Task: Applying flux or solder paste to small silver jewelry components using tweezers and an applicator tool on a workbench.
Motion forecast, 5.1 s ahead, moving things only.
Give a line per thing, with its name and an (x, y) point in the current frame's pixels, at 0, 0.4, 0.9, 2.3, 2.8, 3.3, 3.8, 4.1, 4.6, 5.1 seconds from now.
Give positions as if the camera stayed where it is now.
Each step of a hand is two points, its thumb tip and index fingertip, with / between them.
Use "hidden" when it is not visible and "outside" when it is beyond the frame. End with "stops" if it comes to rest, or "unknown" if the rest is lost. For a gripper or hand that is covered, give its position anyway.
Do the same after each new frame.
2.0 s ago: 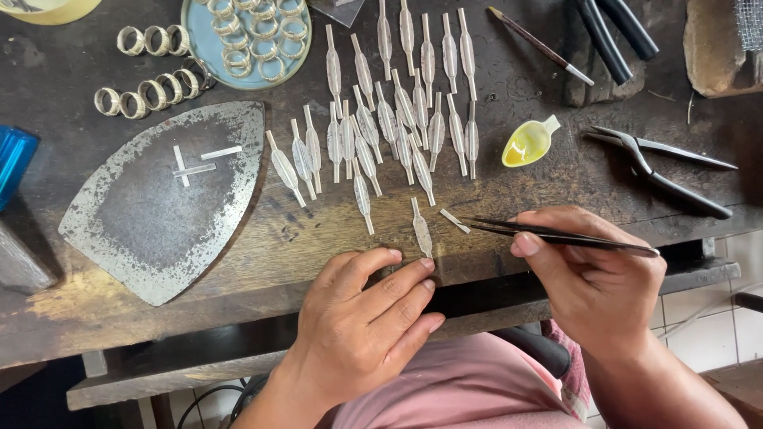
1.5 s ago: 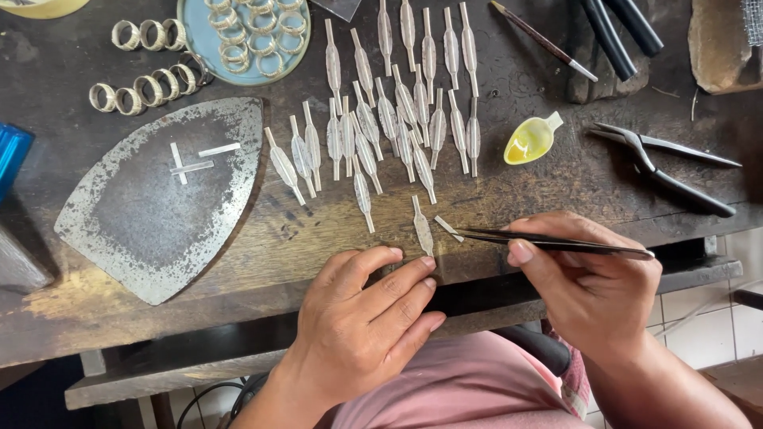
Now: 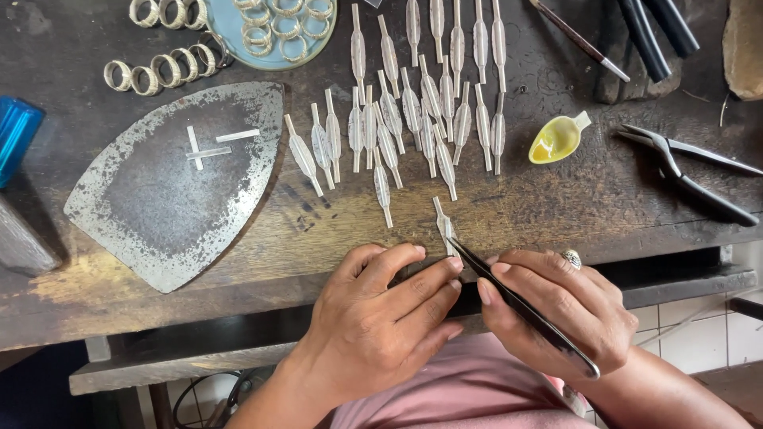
black metal tweezers: (525, 307) (560, 257) (553, 261) (553, 271) (555, 263) (552, 263) (526, 297) (553, 272) (743, 222) (577, 30)
thin red-handled brush: (577, 39) (577, 39) (577, 39) (577, 39) (577, 39) (577, 39) (577, 39) (577, 39) (577, 39) (571, 16)
small thin silver strip: (447, 236) (447, 234) (446, 233) (445, 233) (445, 233) (445, 233) (443, 235) (467, 220) (495, 215) (495, 215)
left hand: (466, 319)/(455, 284) (465, 318)/(461, 287) (466, 317)/(459, 288) (467, 314)/(458, 287) (467, 313)/(455, 285) (464, 317)/(453, 289) (462, 310)/(448, 282) (461, 313)/(452, 283) (464, 311)/(455, 291) (480, 307)/(460, 284)
right hand: (485, 280)/(500, 271) (511, 245)/(515, 243) (511, 248)/(512, 245) (505, 262)/(507, 256) (512, 250)/(515, 247) (511, 248)/(510, 247) (490, 275)/(493, 263) (522, 250)/(524, 247) (709, 215)/(668, 216) (599, 45)/(588, 15)

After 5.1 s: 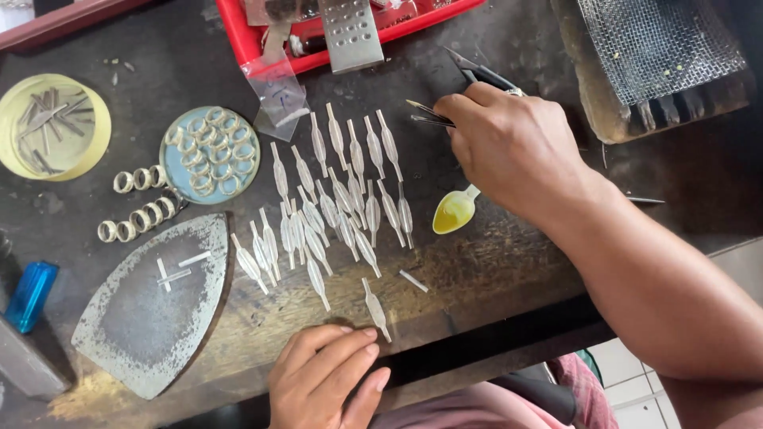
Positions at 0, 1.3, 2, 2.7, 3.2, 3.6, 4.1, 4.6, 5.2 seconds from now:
black metal tweezers: (439, 119) (576, 158) (571, 159) (587, 181) (528, 276) (497, 273) (480, 267) (480, 271) (574, 217)
thin red-handled brush: (429, 111) (516, 171) (511, 175) (521, 195) (474, 286) (436, 289) (421, 276) (424, 289) (504, 219)
left hand: (390, 368)/(377, 348) (393, 357)/(378, 338) (394, 356)/(378, 338) (382, 368)/(370, 358) (380, 386)/(366, 378) (395, 412)/(382, 382) (387, 398)/(377, 372) (387, 394)/(374, 368) (379, 376)/(368, 365)
right hand: (459, 127)/(444, 107) (524, 161)/(514, 173) (519, 158)/(509, 170) (537, 175)/(535, 189) (489, 273)/(493, 275) (461, 275)/(454, 276) (438, 268)/(437, 267) (438, 277)/(436, 279) (529, 206)/(527, 213)

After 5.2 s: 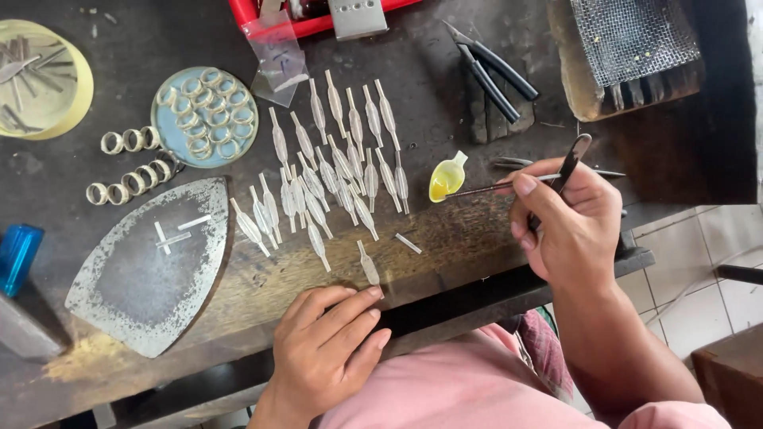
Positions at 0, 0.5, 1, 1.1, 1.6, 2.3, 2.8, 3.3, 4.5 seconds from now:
black metal tweezers: (558, 185) (555, 178) (560, 178) (559, 183) (470, 233) (469, 236) (466, 238) (464, 233) (542, 212)
thin red-handled brush: (498, 186) (499, 175) (503, 176) (501, 188) (424, 244) (425, 248) (423, 253) (419, 240) (493, 163)
right hand: (519, 175)/(517, 182) (519, 165)/(518, 171) (526, 165)/(522, 173) (525, 178)/(522, 184) (431, 237)/(427, 236) (431, 240)/(428, 239) (429, 245)/(426, 244) (425, 238)/(421, 235) (529, 196)/(519, 186)

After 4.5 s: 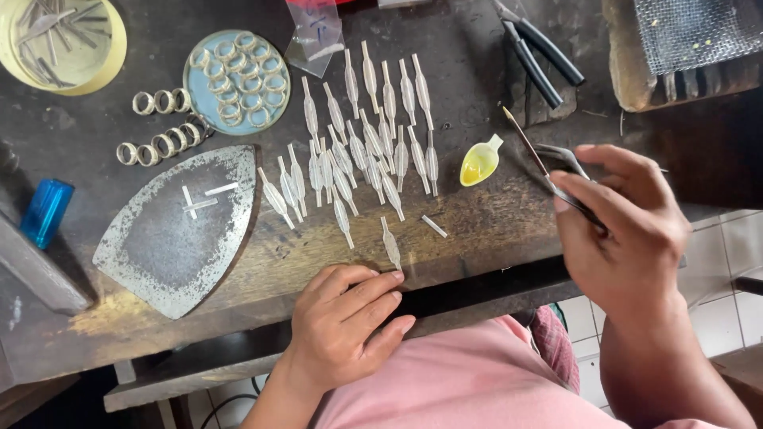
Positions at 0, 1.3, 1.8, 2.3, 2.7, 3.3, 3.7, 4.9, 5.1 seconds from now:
black metal tweezers: (582, 205) (503, 271) (458, 297) (454, 294) (466, 239) (456, 241) (454, 242) (466, 251) (465, 251)
thin red-handled brush: (532, 151) (513, 161) stops
small thin silver strip: (434, 225) (433, 230) (393, 251) stops
right hand: (568, 187)/(560, 176) (473, 255)/(482, 249) (429, 280)/(436, 271) (424, 278)/(430, 267) (430, 242)/(435, 234) (423, 240)/(427, 232) (421, 241)/(425, 234) (430, 253)/(435, 249) (428, 252)/(434, 247)

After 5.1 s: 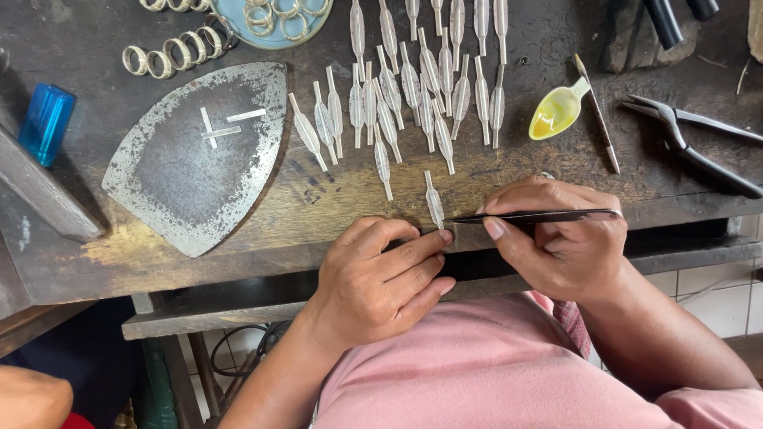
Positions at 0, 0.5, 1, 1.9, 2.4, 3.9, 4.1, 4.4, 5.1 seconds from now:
black metal tweezers: (534, 217) (538, 215) (529, 205) (530, 207) (529, 207) (489, 253) (485, 247) (483, 249) (480, 243)
left hand: (454, 274)/(442, 261) (453, 275)/(441, 262) (454, 276)/(441, 262) (457, 279)/(441, 264) (439, 288)/(435, 279) (412, 244)/(428, 232) (413, 242)/(428, 228) (413, 241)/(432, 222) (423, 268)/(433, 248)
right hand: (488, 213)/(496, 209) (491, 213)/(498, 208) (486, 202)/(493, 194) (487, 204)/(494, 197) (496, 202)/(496, 193) (508, 266)/(460, 245) (506, 265)/(456, 240) (501, 263)/(454, 240) (494, 262)/(453, 231)

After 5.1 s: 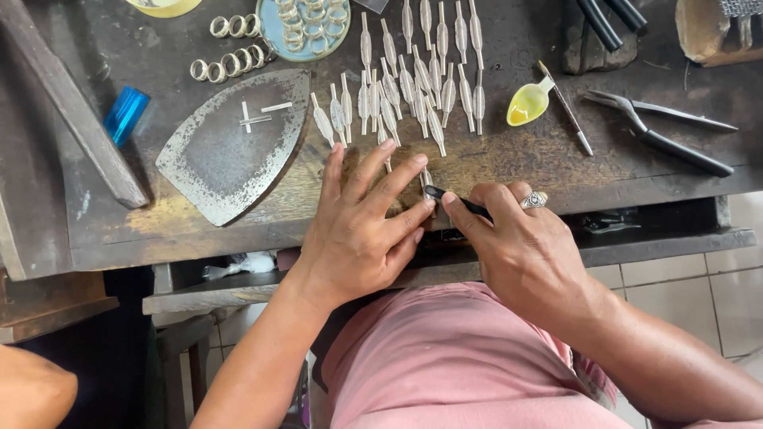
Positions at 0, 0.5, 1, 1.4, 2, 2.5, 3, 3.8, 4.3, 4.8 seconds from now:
black metal tweezers: (475, 209) (472, 198) (472, 197) (473, 205) (475, 216) (478, 219) (612, 184) (564, 217) (536, 173) (512, 179)
left hand: (422, 227)/(430, 207) (429, 225)/(430, 203) (430, 231)/(433, 199) (429, 227)/(431, 200) (425, 208)/(427, 182) (411, 203)/(425, 172) (427, 241)/(429, 225) (435, 224)/(432, 215) (443, 233)/(438, 209) (438, 229)/(436, 206)
right hand: (489, 228)/(449, 196) (481, 222)/(447, 185) (481, 219)/(444, 184) (484, 227)/(446, 194) (487, 235)/(446, 205) (491, 239)/(450, 208) (566, 201)/(560, 182) (556, 202)/(521, 279) (499, 195)/(491, 169) (474, 189)/(478, 178)

